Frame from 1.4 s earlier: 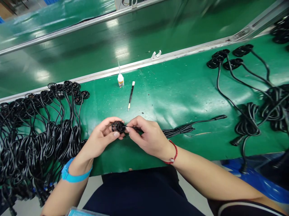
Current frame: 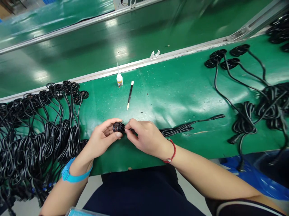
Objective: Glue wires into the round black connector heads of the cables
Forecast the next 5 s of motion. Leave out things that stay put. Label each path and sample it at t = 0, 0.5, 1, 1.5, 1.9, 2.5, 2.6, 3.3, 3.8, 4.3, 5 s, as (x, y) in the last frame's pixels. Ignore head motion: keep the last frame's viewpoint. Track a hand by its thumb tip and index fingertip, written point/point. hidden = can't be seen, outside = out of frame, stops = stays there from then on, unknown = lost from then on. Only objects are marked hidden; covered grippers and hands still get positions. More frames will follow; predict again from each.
left hand: (123, 133)/(122, 122) (119, 129)/(118, 118) (119, 130)/(118, 118) (121, 130)/(119, 119) (120, 130)/(118, 118) (121, 131)/(120, 120) (121, 130)/(121, 120) (122, 129)/(120, 118) stops
right hand: (128, 128)/(128, 132) (124, 128)/(125, 129) (126, 127)/(126, 131) (125, 127)/(126, 130) (126, 127)/(125, 129) (126, 126)/(127, 131) (126, 126)/(127, 130) (127, 125)/(127, 128) (129, 124)/(129, 128) (126, 127)/(124, 126) (129, 126)/(129, 130)

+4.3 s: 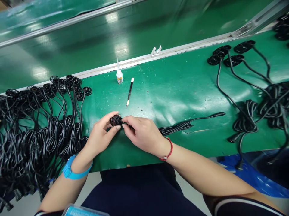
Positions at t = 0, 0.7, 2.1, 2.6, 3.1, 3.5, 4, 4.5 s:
round black connector head with cable: (116, 121) (117, 122) (118, 123) (118, 123) (114, 123) (114, 126) (115, 128) (115, 125)
left hand: (120, 126)/(118, 113) (121, 127)/(120, 114) (121, 128)/(121, 115) (120, 128)/(121, 115) (116, 126)/(118, 118) (115, 129)/(117, 120) (117, 130)/(119, 123) (117, 131)/(118, 119)
right hand: (125, 124)/(123, 123) (128, 123)/(128, 128) (127, 125)/(129, 134) (127, 125)/(127, 130) (121, 130)/(122, 131) (123, 130)/(122, 132) (125, 130)/(124, 136) (122, 127)/(126, 134)

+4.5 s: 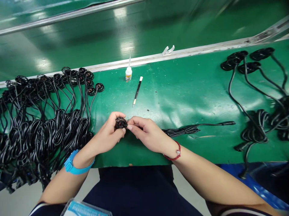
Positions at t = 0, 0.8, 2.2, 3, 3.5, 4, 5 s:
left hand: (123, 129)/(124, 117) (123, 126)/(123, 116) (127, 130)/(127, 123) (124, 127)/(126, 122) (127, 129)/(128, 122) (125, 131)/(128, 124) (122, 127)/(125, 124)
right hand: (128, 126)/(132, 133) (129, 125)/(131, 130) (130, 130)/(135, 138) (128, 129)/(131, 134) (129, 125)/(136, 132) (130, 128)/(135, 134) (127, 133)/(133, 137)

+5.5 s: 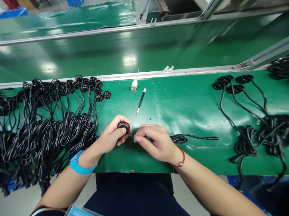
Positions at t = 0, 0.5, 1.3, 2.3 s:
small white glue bottle with long nozzle: (134, 85) (135, 84) (165, 105) (177, 128)
left hand: (128, 127)/(128, 124) (125, 126)/(124, 122) (122, 127)/(123, 123) (126, 124)/(128, 121)
right hand: (135, 137)/(138, 143) (131, 89)/(134, 85) (167, 106)/(164, 106) (174, 131)/(167, 121)

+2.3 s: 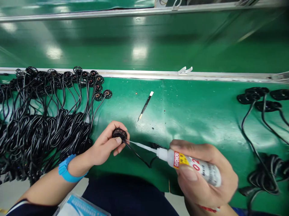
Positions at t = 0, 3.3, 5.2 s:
small white glue bottle with long nozzle: (187, 164) (189, 171) (187, 172)
right hand: (182, 165)/(174, 148) (172, 162)/(169, 158) (174, 163)/(171, 158)

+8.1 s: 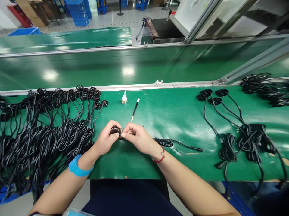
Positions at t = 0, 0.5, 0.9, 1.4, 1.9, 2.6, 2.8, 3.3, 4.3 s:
round black connector head with cable: (116, 131) (116, 131) (112, 128) (110, 130) (110, 130) (110, 130) (109, 130) (110, 134) (114, 130)
thin black tool with white tip: (135, 109) (135, 109) (135, 109) (135, 109) (135, 109) (135, 109) (135, 109) (135, 109) (147, 122)
right hand: (121, 134)/(124, 136) (120, 133)/(125, 136) (132, 120)/(131, 122) (130, 121)/(130, 124) (129, 121)/(129, 124) (143, 123)/(133, 118) (141, 123)/(132, 116) (141, 120)/(133, 111) (150, 122)/(148, 120)

